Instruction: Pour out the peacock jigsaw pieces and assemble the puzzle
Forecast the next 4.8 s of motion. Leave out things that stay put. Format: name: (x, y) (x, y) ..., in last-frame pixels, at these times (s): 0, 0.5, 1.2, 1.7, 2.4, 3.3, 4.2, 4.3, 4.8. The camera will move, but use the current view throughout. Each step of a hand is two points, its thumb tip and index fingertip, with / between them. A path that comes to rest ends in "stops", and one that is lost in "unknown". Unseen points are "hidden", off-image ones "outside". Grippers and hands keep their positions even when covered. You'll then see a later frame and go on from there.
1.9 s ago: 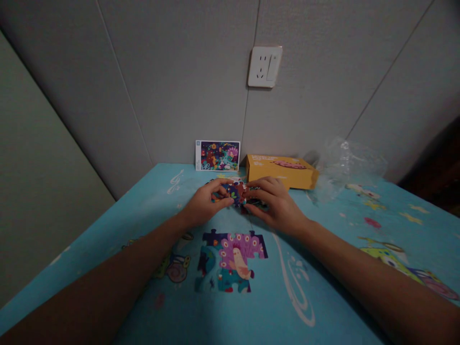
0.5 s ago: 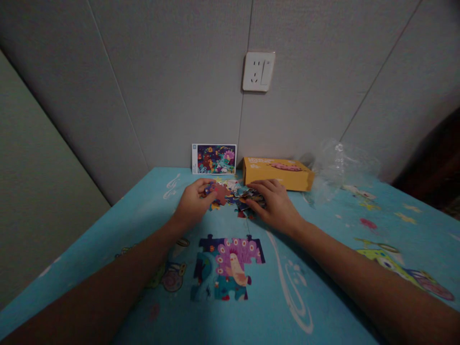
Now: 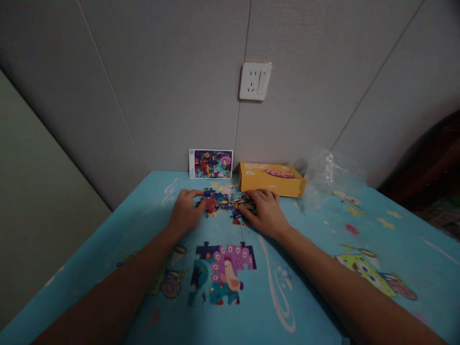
left hand: (202, 200)/(202, 194) (187, 192)/(189, 192) (218, 208)/(220, 190) (213, 204)/(219, 206) (220, 218)/(224, 209) (218, 212)/(222, 198) (221, 225)/(227, 201) stops
right hand: (240, 207)/(243, 195) (237, 206)/(237, 198) (239, 209)/(240, 204) (238, 209)/(239, 198) (238, 211)/(243, 208) (240, 210)/(240, 203) (246, 213)/(236, 203) (245, 214)/(236, 201) (242, 213)/(237, 210)

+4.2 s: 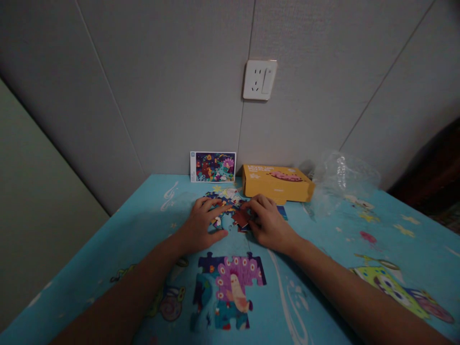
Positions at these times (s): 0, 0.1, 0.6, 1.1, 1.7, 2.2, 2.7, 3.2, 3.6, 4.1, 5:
left hand: (225, 232)/(231, 207) (225, 232)/(231, 207) (225, 230)/(232, 207) (218, 216)/(227, 205) (219, 215)/(228, 199) (225, 221)/(236, 215) (213, 205)/(220, 199) (214, 209)/(217, 201) (222, 219)/(229, 199) (221, 220)/(224, 202) (224, 229)/(228, 207)
right hand: (253, 220)/(242, 209) (251, 221)/(242, 206) (248, 219)/(242, 216) (243, 220)/(245, 192) (251, 214)/(245, 212) (245, 219)/(241, 213) (249, 218)/(248, 201) (249, 218)/(249, 201) (252, 215)/(250, 198) (254, 220)/(252, 205) (254, 223)/(249, 201)

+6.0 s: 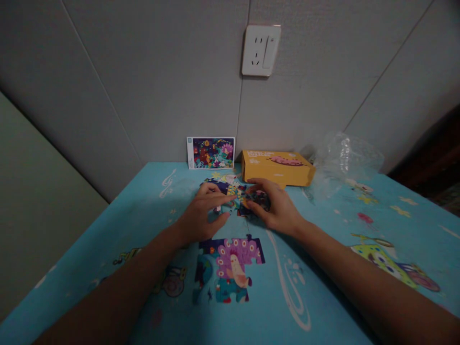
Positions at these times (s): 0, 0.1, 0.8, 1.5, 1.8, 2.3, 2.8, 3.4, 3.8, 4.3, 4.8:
dark blue jigsaw piece: hidden hidden hidden hidden hidden hidden hidden hidden hidden (236, 189) (226, 187)
left hand: (227, 212)/(241, 198) (222, 205)/(230, 190) (224, 215)/(238, 199) (226, 218)/(241, 201) (218, 204)/(222, 187) (225, 224)/(247, 206) (219, 210)/(221, 188) (224, 218)/(236, 203) (225, 217)/(240, 199) (228, 217)/(240, 197) (224, 208)/(228, 188)
right hand: (249, 203)/(247, 183) (249, 210)/(247, 182) (247, 212)/(241, 190) (243, 223)/(241, 187) (252, 220)/(242, 188) (246, 215)/(241, 182) (248, 218)/(240, 188) (272, 208)/(260, 179) (267, 201)/(262, 175) (267, 213)/(260, 176) (273, 212)/(266, 195)

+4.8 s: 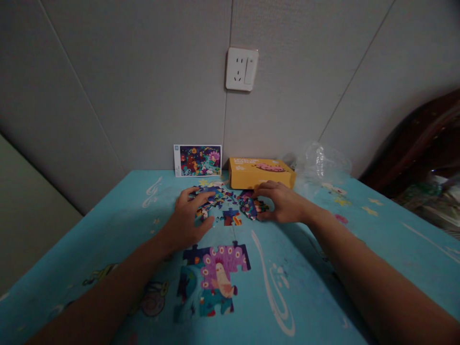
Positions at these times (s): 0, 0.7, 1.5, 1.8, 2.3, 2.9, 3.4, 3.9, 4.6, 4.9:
teal and white jigsaw piece: hidden hidden hidden hidden hidden (249, 205) (248, 204) (229, 205) (216, 201) (204, 191)
left hand: (210, 215)/(214, 195) (207, 204)/(212, 196) (220, 226)/(230, 214) (215, 215)/(221, 203) (224, 225)/(225, 206) (200, 198)/(195, 184) (202, 200)/(197, 199) (217, 215)/(222, 191) (209, 205)/(211, 193) (198, 195)/(198, 185)
right hand: (258, 217)/(251, 200) (256, 214)/(249, 193) (232, 227)/(232, 194) (249, 213)/(248, 194) (225, 231)/(225, 186) (252, 211)/(253, 197) (254, 200)/(256, 200) (236, 203)/(240, 204) (258, 182)/(258, 195) (250, 216)/(257, 203)

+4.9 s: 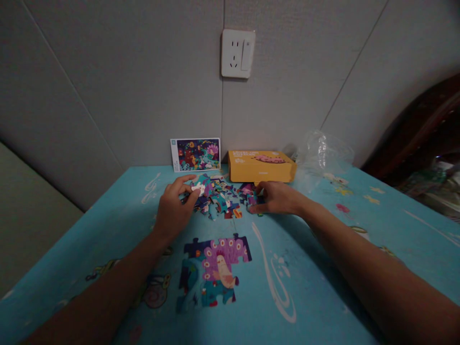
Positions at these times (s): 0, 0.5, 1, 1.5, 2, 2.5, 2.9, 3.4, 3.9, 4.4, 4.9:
purple and pink jigsaw piece: hidden hidden hidden hidden hidden (246, 190) (246, 190) (245, 191) (245, 192) (241, 194) (223, 207)
purple and green jigsaw piece: (254, 202) (256, 194) (225, 204) (230, 197) (225, 200) hidden hidden hidden hidden hidden hidden
navy and white jigsaw piece: hidden hidden hidden hidden hidden hidden hidden (246, 194) (194, 188) (191, 194) hidden
left hand: (197, 189)/(196, 178) (198, 191)/(196, 180) (211, 200)/(217, 198) (199, 189)/(200, 192) (218, 206)/(222, 187) (196, 193)/(201, 188) (207, 201)/(211, 190) (215, 213)/(229, 205) (199, 188)/(202, 187) (199, 191)/(200, 187) (217, 207)/(220, 191)
right hand: (250, 208)/(257, 195) (254, 184)/(261, 189) (230, 200)/(234, 199) (235, 190)/(242, 196) (229, 198)/(233, 201) (250, 188)/(257, 187) (246, 198)/(253, 194) (243, 183)/(251, 189) (243, 194)/(246, 188) (242, 199)/(245, 192) (227, 220)/(224, 198)

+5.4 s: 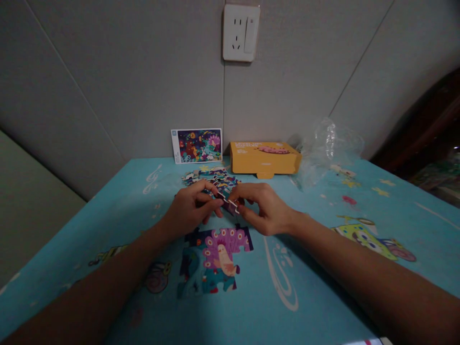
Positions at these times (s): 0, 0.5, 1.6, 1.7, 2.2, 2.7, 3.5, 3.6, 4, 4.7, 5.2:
purple and pink jigsaw piece: (228, 202) (231, 197) (249, 268) (249, 268) (247, 270) (248, 271) (248, 271) (248, 271) (248, 272) stops
left hand: (224, 201)/(217, 197) (224, 204)/(218, 212) (223, 226)/(219, 236) stops
right hand: (241, 211)/(232, 212) (242, 190)/(246, 206) (242, 253)/(260, 252) (241, 254)/(260, 252) (240, 256)/(258, 249) (241, 256)/(256, 246) (247, 252)/(251, 252) (247, 252)/(251, 254) (249, 256)/(248, 261) (242, 257)/(243, 262) (245, 266)/(245, 271)

